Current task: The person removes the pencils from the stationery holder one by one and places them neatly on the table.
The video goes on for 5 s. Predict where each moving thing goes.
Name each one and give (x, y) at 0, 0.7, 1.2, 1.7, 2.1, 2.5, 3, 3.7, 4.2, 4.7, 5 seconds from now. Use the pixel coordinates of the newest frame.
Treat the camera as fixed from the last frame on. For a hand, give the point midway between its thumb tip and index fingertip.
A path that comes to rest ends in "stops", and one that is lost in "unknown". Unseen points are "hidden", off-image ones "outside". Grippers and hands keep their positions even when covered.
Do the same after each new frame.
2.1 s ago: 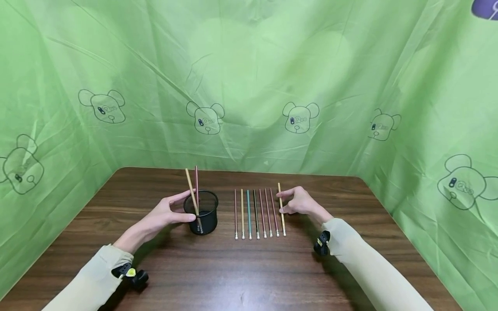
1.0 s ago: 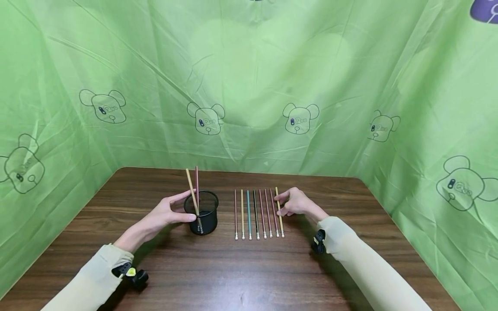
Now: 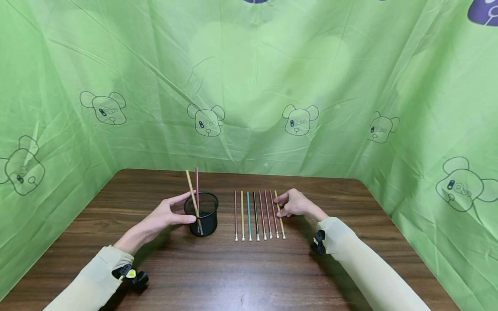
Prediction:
right hand: (275, 210) (271, 206) (260, 207) (243, 205) (225, 200) (210, 194) (195, 192) (195, 191) (196, 193) (194, 194) (197, 188)

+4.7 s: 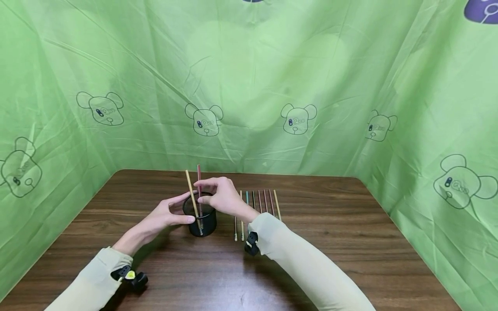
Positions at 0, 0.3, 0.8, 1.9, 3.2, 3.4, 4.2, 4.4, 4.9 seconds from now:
pink patterned pencil: (200, 195) (202, 190) (207, 185) (214, 178) (258, 197) (264, 197) (286, 205) (288, 208) (286, 210)
right hand: (193, 194) (196, 188) (201, 181) (207, 173) (254, 190) (261, 192) (283, 200) (284, 203) (283, 206)

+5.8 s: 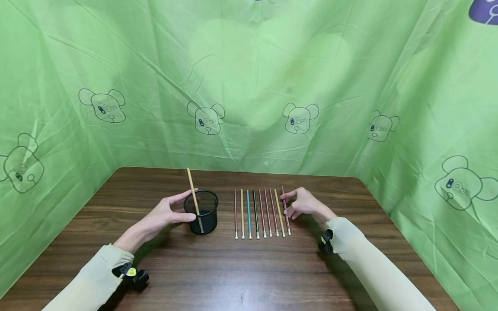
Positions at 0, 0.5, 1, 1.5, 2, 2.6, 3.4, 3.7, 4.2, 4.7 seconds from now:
right hand: (282, 207) (282, 208) (282, 209) (284, 208) (273, 207) (238, 200) (200, 194) (193, 194) (193, 194) (195, 197)

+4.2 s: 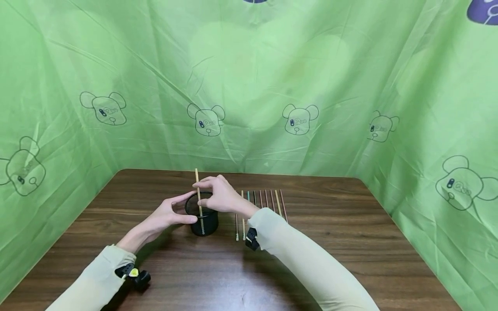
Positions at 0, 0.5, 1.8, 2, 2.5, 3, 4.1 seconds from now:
yellow pencil: (200, 201) (201, 201) (215, 183) (216, 181) (218, 176) (222, 170) (270, 185)
right hand: (193, 195) (195, 199) (208, 179) (209, 176) (213, 171) (217, 165) (266, 181)

